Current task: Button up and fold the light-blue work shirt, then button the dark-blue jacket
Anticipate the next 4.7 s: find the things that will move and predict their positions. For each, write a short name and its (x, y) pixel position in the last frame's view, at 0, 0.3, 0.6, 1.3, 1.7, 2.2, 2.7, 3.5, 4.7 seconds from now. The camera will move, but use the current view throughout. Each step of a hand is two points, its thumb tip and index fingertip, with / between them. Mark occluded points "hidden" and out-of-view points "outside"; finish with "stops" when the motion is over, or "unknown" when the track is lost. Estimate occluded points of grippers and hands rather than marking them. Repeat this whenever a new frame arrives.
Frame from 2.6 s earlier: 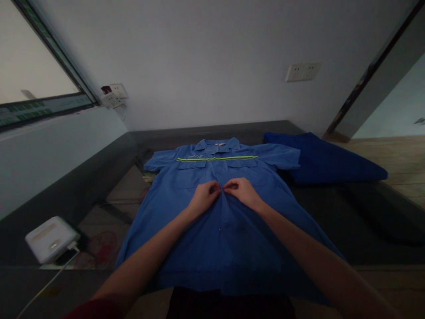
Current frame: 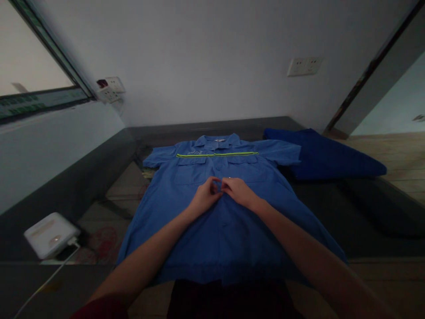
left hand: (220, 195)/(220, 183) (221, 193)/(221, 183) (221, 192)/(221, 182) (221, 194)/(222, 184) (220, 193)/(222, 184) (219, 190)/(221, 186) (220, 188)/(219, 187) (220, 194)/(223, 188) (212, 218)/(218, 220)
right hand: (223, 189)/(221, 191) (222, 189)/(224, 190) (221, 187)/(225, 187) (221, 188)/(224, 188) (221, 187)/(222, 187) (224, 193)/(220, 188) (223, 191)/(219, 185) (227, 186)/(222, 187) (216, 234)/(219, 229)

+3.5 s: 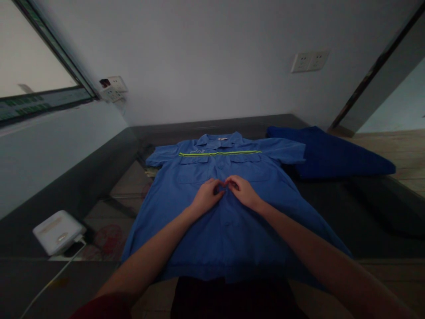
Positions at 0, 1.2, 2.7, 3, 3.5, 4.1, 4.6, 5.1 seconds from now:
left hand: (223, 193)/(226, 187) (215, 217)/(221, 219) (225, 227)/(223, 230) (225, 226)/(225, 229) (226, 223)/(226, 227) (223, 225)/(225, 230) (223, 225)/(226, 228) (222, 225)/(227, 223)
right hand: (230, 185)/(225, 186) (219, 233)/(222, 228) (235, 225)/(231, 221) (235, 223)/(228, 220) (234, 221)/(226, 219) (233, 221)/(225, 220) (233, 221)/(228, 223) (230, 221)/(230, 224)

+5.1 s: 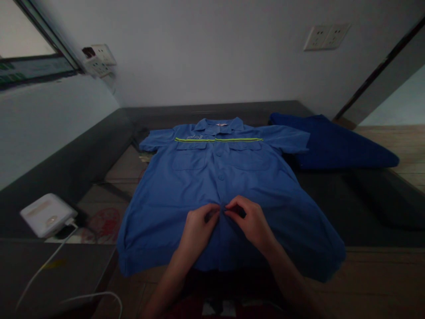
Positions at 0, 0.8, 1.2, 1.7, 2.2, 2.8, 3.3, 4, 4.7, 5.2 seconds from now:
left hand: (218, 212)/(223, 210) (220, 207)/(216, 198) (219, 208)/(216, 198) (221, 214)/(219, 197) (224, 213)/(221, 199) (221, 214)/(222, 202) (219, 211)/(218, 199) (209, 214)/(210, 198) (207, 205)/(209, 187) (213, 229)/(217, 227)
right hand: (227, 209)/(227, 211) (226, 211)/(226, 212) (225, 207)/(222, 210) (227, 208)/(222, 208) (227, 209)/(229, 211) (223, 209)/(229, 206) (225, 209)/(223, 208) (257, 203)/(258, 187) (259, 190)/(261, 175) (224, 265)/(221, 248)

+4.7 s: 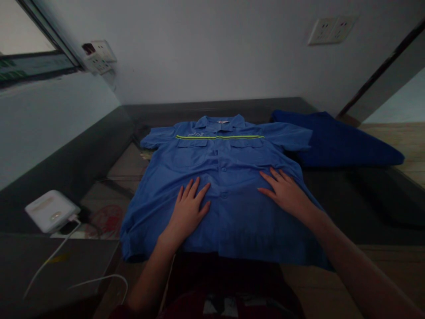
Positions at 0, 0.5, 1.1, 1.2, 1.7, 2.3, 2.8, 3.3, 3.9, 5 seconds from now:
left hand: (207, 202)/(210, 185) (213, 226)/(218, 224) (217, 216)/(220, 217) (215, 220)/(218, 218) (225, 244)/(225, 236) (227, 226)/(225, 230) (228, 226)/(227, 229) (227, 225)/(226, 229) (227, 230)/(226, 234) (226, 227)/(226, 231)
right hand: (260, 188)/(262, 173) (224, 262)/(221, 245) (232, 236)/(231, 238) (234, 232)/(233, 234) (241, 217)/(240, 220) (236, 222)/(237, 226) (236, 221)/(232, 226) (238, 222)/(232, 226) stops

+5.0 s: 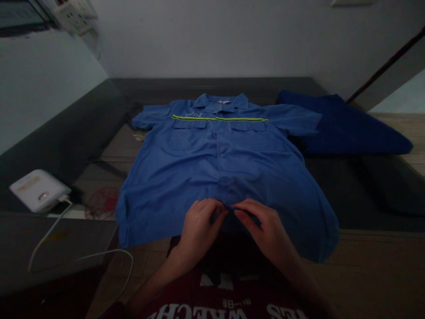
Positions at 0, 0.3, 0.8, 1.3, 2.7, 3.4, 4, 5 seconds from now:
left hand: (224, 210)/(224, 215) (221, 212)/(224, 213) (218, 215)/(223, 216) (221, 211)/(216, 203) (224, 216)/(225, 204) (224, 219)/(225, 208) (226, 217)/(223, 214) (219, 214)/(219, 223)
right hand: (238, 208)/(228, 210) (233, 211)/(231, 210) (233, 212)/(228, 214) (231, 213)/(227, 216) (227, 215)/(233, 212) (226, 215)/(230, 213) (226, 212)/(229, 210) (224, 215)/(226, 214)

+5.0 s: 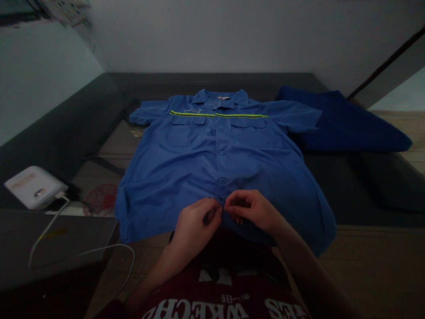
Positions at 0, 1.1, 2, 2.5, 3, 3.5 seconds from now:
left hand: (218, 210)/(217, 219) (224, 215)/(224, 219) (146, 159)/(138, 161) (154, 144)/(152, 145) (135, 195)/(136, 181) (116, 198)/(124, 186)
right hand: (223, 211)/(225, 211) (229, 215)/(224, 212) (292, 162)/(298, 164) (283, 138)/(287, 136) (320, 179)/(319, 169) (309, 202)/(307, 190)

